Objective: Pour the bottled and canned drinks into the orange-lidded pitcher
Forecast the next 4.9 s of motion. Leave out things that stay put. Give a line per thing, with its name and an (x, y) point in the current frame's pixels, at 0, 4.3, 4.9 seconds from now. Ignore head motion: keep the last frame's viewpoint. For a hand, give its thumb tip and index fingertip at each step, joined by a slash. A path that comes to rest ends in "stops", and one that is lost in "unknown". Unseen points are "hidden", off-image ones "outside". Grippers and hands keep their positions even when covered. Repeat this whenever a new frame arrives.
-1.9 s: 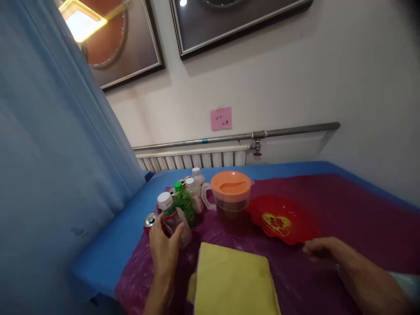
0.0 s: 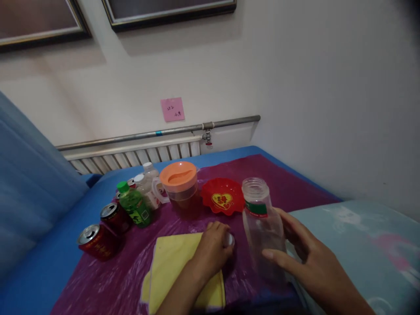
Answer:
clear bottle with green neck band: (264, 234) (223, 176) (223, 177)
orange-lidded pitcher: (181, 189) hidden (182, 163)
right hand: (264, 243)/(266, 210) (221, 181)/(222, 169) (222, 182)/(222, 169)

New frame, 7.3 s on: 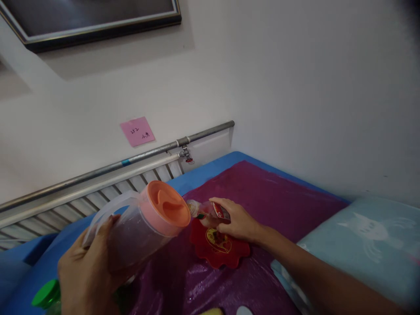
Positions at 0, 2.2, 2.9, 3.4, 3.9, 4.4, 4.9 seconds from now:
clear bottle with green neck band: (211, 214) (224, 208) (238, 205) (244, 206) (236, 213) (229, 224) (239, 214)
white bottle cap: (244, 312) (244, 312) (244, 312) outside (229, 274) (204, 214) (208, 188)
orange-lidded pitcher: (143, 229) hidden hidden (154, 224) stops
right hand: (220, 225)/(208, 201) (226, 216)/(219, 194) (229, 213)/(223, 191) (230, 212)/(225, 191) (229, 223)/(219, 198) (226, 232)/(212, 207) (229, 224)/(218, 197)

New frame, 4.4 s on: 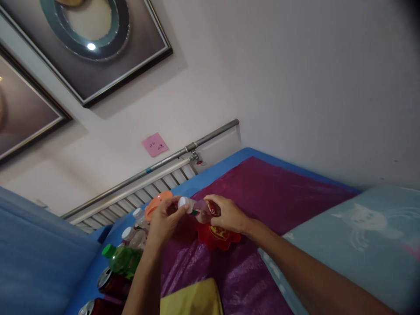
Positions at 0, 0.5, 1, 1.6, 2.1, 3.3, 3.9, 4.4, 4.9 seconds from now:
clear bottle with green neck band: (203, 211) (208, 204) (234, 180) (221, 177) stops
white bottle cap: (183, 204) (191, 186) (223, 162) (216, 159) stops
green plastic bottle: (125, 261) (125, 261) (125, 261) (125, 261) (125, 261) (125, 261) (123, 272) (195, 238) (208, 203)
green bottle cap: (108, 250) (108, 250) (108, 250) (108, 250) (108, 250) (108, 250) (98, 264) (160, 244) (208, 274)
left hand: (189, 202)/(182, 198) (184, 190)/(175, 183) (232, 258)/(231, 260) (239, 279)/(242, 278) (242, 284)/(242, 281) (186, 238)/(191, 237) (104, 258)/(102, 252) (168, 242)/(160, 230) (209, 276)/(209, 262)
right hand: (213, 220)/(203, 201) (213, 213)/(207, 193) (235, 185)/(237, 170) (245, 181)/(241, 173) (239, 200)/(234, 196) (239, 200)/(236, 198) (236, 194)/(233, 192) (202, 258)/(184, 222) (214, 216)/(202, 195)

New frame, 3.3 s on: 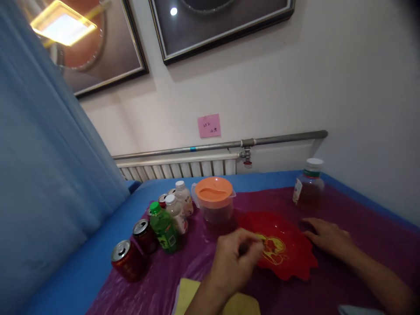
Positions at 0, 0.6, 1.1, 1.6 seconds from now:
green plastic bottle: (165, 229) (166, 234) (265, 250) (279, 216)
green bottle cap: (154, 207) (151, 216) (240, 239) (278, 304)
left hand: (260, 246)/(262, 247) (160, 214)/(155, 206) (259, 245)/(240, 222) (284, 310)/(280, 289)
right hand: (307, 228)/(298, 224) (311, 221)/(305, 216) (283, 283)/(261, 226) (297, 238)/(286, 204)

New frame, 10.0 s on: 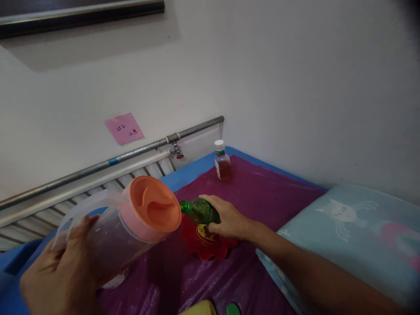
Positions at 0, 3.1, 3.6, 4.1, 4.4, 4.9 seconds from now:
green plastic bottle: (203, 213) (213, 204) (219, 202) (221, 196) (219, 200) (212, 205)
green bottle cap: (233, 309) (233, 309) (233, 309) (233, 309) outside (188, 196)
right hand: (211, 224)/(198, 197) (214, 213)/(206, 188) (219, 209)/(211, 183) (221, 205)/(215, 181) (220, 207)/(213, 182) (219, 218)/(206, 190)

